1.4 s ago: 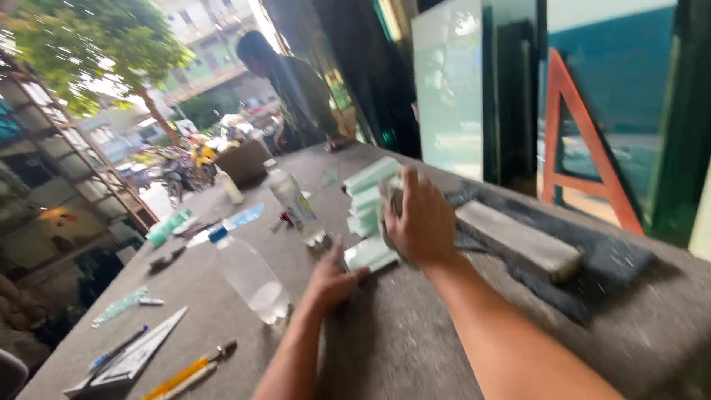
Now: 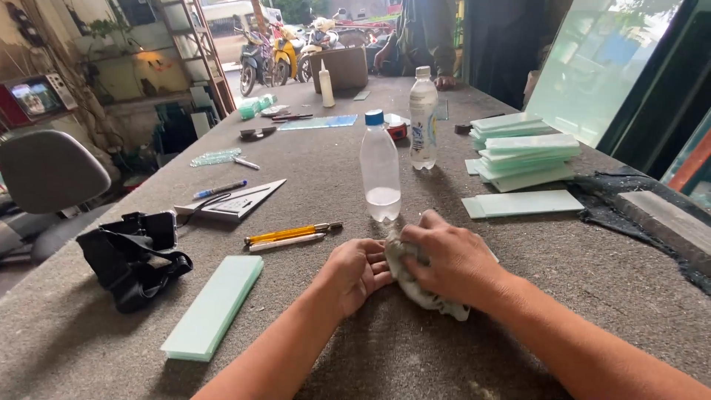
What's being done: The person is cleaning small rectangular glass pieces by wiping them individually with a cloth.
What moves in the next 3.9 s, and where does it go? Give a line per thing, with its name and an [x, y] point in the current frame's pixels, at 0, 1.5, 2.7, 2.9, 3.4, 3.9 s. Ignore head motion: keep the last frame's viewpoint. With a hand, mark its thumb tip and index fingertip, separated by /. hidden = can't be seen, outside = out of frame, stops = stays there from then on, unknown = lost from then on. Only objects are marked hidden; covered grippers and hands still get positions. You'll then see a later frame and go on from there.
grey-green wiping cloth: [420, 280] [403, 282] [426, 250] [443, 273] [442, 270] [457, 274]
left hand: [385, 248]/[394, 244] [345, 201]/[382, 228] [371, 216]/[389, 234] [359, 214]/[385, 238] [370, 214]/[381, 236] [422, 254]/[399, 236]
right hand: [406, 262]/[399, 245] [389, 262]/[383, 249] [410, 255]/[410, 254] [429, 260]/[425, 263] [426, 257]/[423, 265] [452, 254]/[455, 264]

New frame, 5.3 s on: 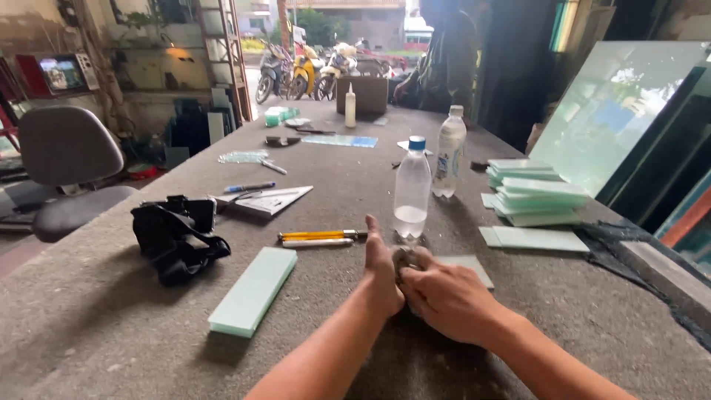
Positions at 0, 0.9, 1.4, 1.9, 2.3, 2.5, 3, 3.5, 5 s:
grey-green wiping cloth: [407, 264] [493, 281] [484, 280] [402, 259] [463, 299] [432, 302] [511, 295] [422, 278] [449, 286]
small rectangular frosted glass piece: [444, 273] [441, 263] [451, 277] [457, 283] [447, 284] [452, 288] [455, 282] [439, 280] [444, 260]
left hand: [366, 216]/[413, 244] [426, 271]/[411, 239] [431, 287]/[432, 243] [387, 229]/[424, 249] [392, 234]/[427, 259] [384, 237]/[422, 259] [404, 244]/[425, 263] [387, 242]/[432, 252] [421, 254]/[420, 249]
right hand: [408, 286]/[416, 289] [484, 252]/[487, 266] [476, 243]/[473, 240] [410, 268]/[409, 262] [451, 274]/[444, 262] [425, 280]/[416, 262] [496, 270]/[495, 257] [431, 275]/[432, 268] [439, 264]/[439, 237]

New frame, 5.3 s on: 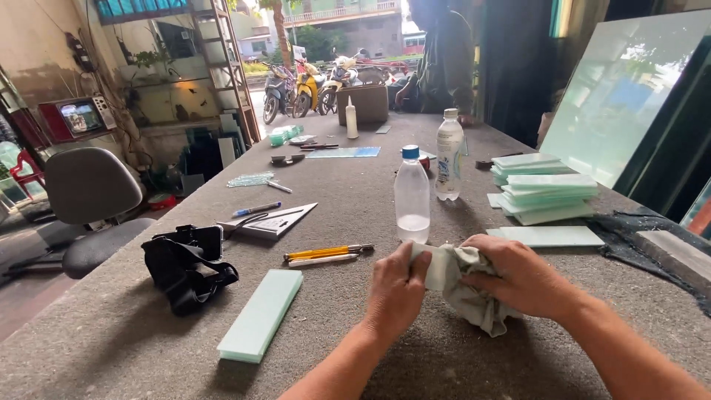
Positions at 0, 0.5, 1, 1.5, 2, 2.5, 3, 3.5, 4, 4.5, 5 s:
grey-green wiping cloth: [472, 287] [472, 292] [521, 242] [482, 273] [457, 265] [434, 292] [442, 331] [453, 291] [423, 317] [405, 314] [418, 321]
small rectangular frosted glass piece: [447, 268] [446, 275] [422, 234] [448, 279] [433, 278] [417, 279] [350, 228] [396, 258] [378, 266] [389, 270] [411, 279]
left hand: [428, 254]/[427, 271] [423, 263]/[426, 275] [387, 239]/[391, 241] [459, 243]/[458, 246] [418, 232]/[426, 249] [399, 234]/[407, 241] [316, 214]/[320, 218] [372, 240]/[371, 242] [345, 223]/[381, 237] [385, 224]/[416, 212] [411, 225]/[446, 237]
right hand: [465, 282]/[456, 263] [465, 281]/[461, 273] [526, 219]/[519, 222] [464, 251]/[462, 247] [436, 227]/[434, 225] [414, 260]/[407, 278] [421, 306]/[419, 307] [446, 258]/[440, 243] [396, 319]/[384, 273] [398, 313]/[406, 304] [405, 299]/[419, 294]

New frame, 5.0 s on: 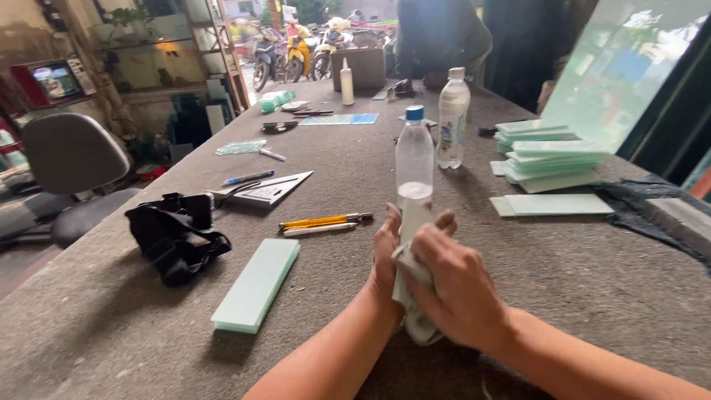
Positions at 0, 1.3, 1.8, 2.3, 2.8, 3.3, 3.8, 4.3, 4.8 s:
grey-green wiping cloth: [416, 289] [503, 213] [519, 192] [655, 150] [589, 149] [568, 173] [465, 245] [458, 230] [487, 251]
small rectangular frosted glass piece: [410, 247] [245, 274] [248, 284] [248, 277] stops
small rectangular frosted glass piece: [558, 203] [558, 203] [558, 203] [558, 203] [521, 202] [531, 202] [453, 244] [444, 248] [453, 252]
left hand: [409, 191]/[445, 203] [271, 258]/[237, 247] [282, 268]/[250, 233] [373, 247]/[355, 209] [510, 218]/[499, 172] [501, 214]/[493, 176] [406, 226]/[414, 230] [411, 243]/[415, 239] [401, 226]/[418, 242]
right hand: [402, 267]/[416, 262] [495, 185]/[508, 171] [518, 154]/[540, 151] outside/[710, 122] [618, 129]/[630, 119] [595, 136]/[616, 130] [446, 233]/[462, 212] [447, 222]/[454, 189] [478, 242]/[479, 232]

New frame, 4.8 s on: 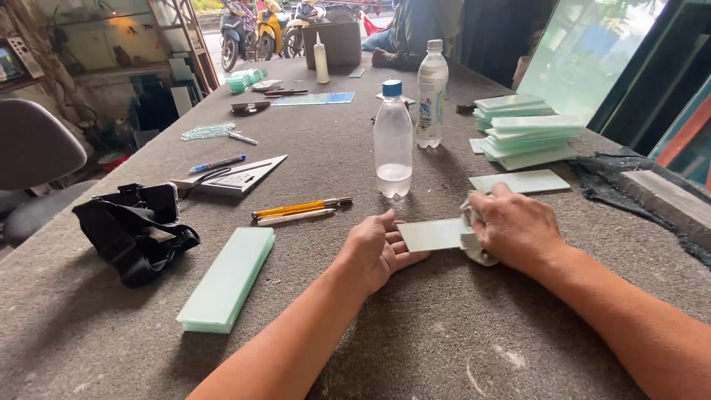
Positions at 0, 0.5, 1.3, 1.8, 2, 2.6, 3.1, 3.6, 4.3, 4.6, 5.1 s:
grey-green wiping cloth: [477, 231] [483, 233] [434, 234] [493, 224] [414, 247] [406, 252] [434, 235] [434, 229] [438, 230] [423, 234] [492, 207]
small rectangular frosted glass piece: [442, 233] [446, 234] [433, 234] [444, 233] [446, 235] [456, 225] [441, 231] [439, 230] [435, 235] [430, 237] [452, 234]
left hand: [389, 209]/[406, 224] [387, 200]/[406, 222] [371, 191]/[409, 220] [386, 193]/[409, 222] [383, 189]/[407, 215] [389, 179]/[422, 211] [370, 185]/[412, 201] [359, 190]/[416, 205] [358, 190]/[403, 202] [363, 196]/[416, 216] [407, 236]/[412, 233]
right hand: [467, 222]/[468, 212] [471, 222]/[472, 212] [424, 223]/[431, 212] [490, 212]/[493, 206] [415, 236]/[415, 219] [409, 235]/[413, 223] [435, 223]/[429, 213] [427, 213]/[427, 210] [434, 229]/[433, 212] [423, 232]/[416, 213] [491, 195]/[496, 182]

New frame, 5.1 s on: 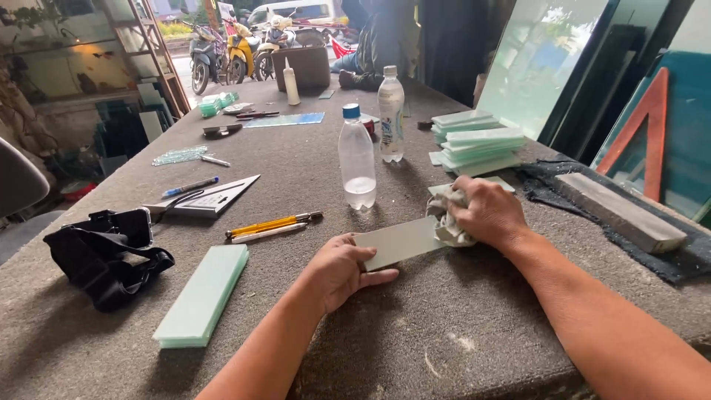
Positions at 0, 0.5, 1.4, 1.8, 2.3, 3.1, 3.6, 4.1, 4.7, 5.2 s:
grey-green wiping cloth: [449, 216] [379, 251] [400, 229] [408, 241] [374, 236] [370, 244] [348, 243] [455, 205] [473, 202] [428, 202]
small rectangular frosted glass piece: [403, 241] [399, 236] [398, 226] [395, 255] [411, 255] [415, 257] [409, 255] [412, 250] [403, 237] [385, 210]
left hand: [373, 247]/[378, 244] [377, 256]/[382, 239] [367, 241]/[374, 218] [368, 257]/[358, 234] [336, 213]/[359, 235] [326, 208]/[356, 232] [307, 200]/[359, 225] [380, 254]/[353, 220] [376, 246]/[382, 228] [371, 227]/[365, 220]
right hand: [446, 205]/[451, 193] [367, 257]/[363, 230] [390, 245]/[397, 214] [397, 239]/[405, 224] [369, 247]/[377, 240] [372, 254]/[378, 246] [355, 256]/[359, 252] [445, 196]/[453, 182] [454, 222]/[461, 201] [429, 180]/[422, 188]

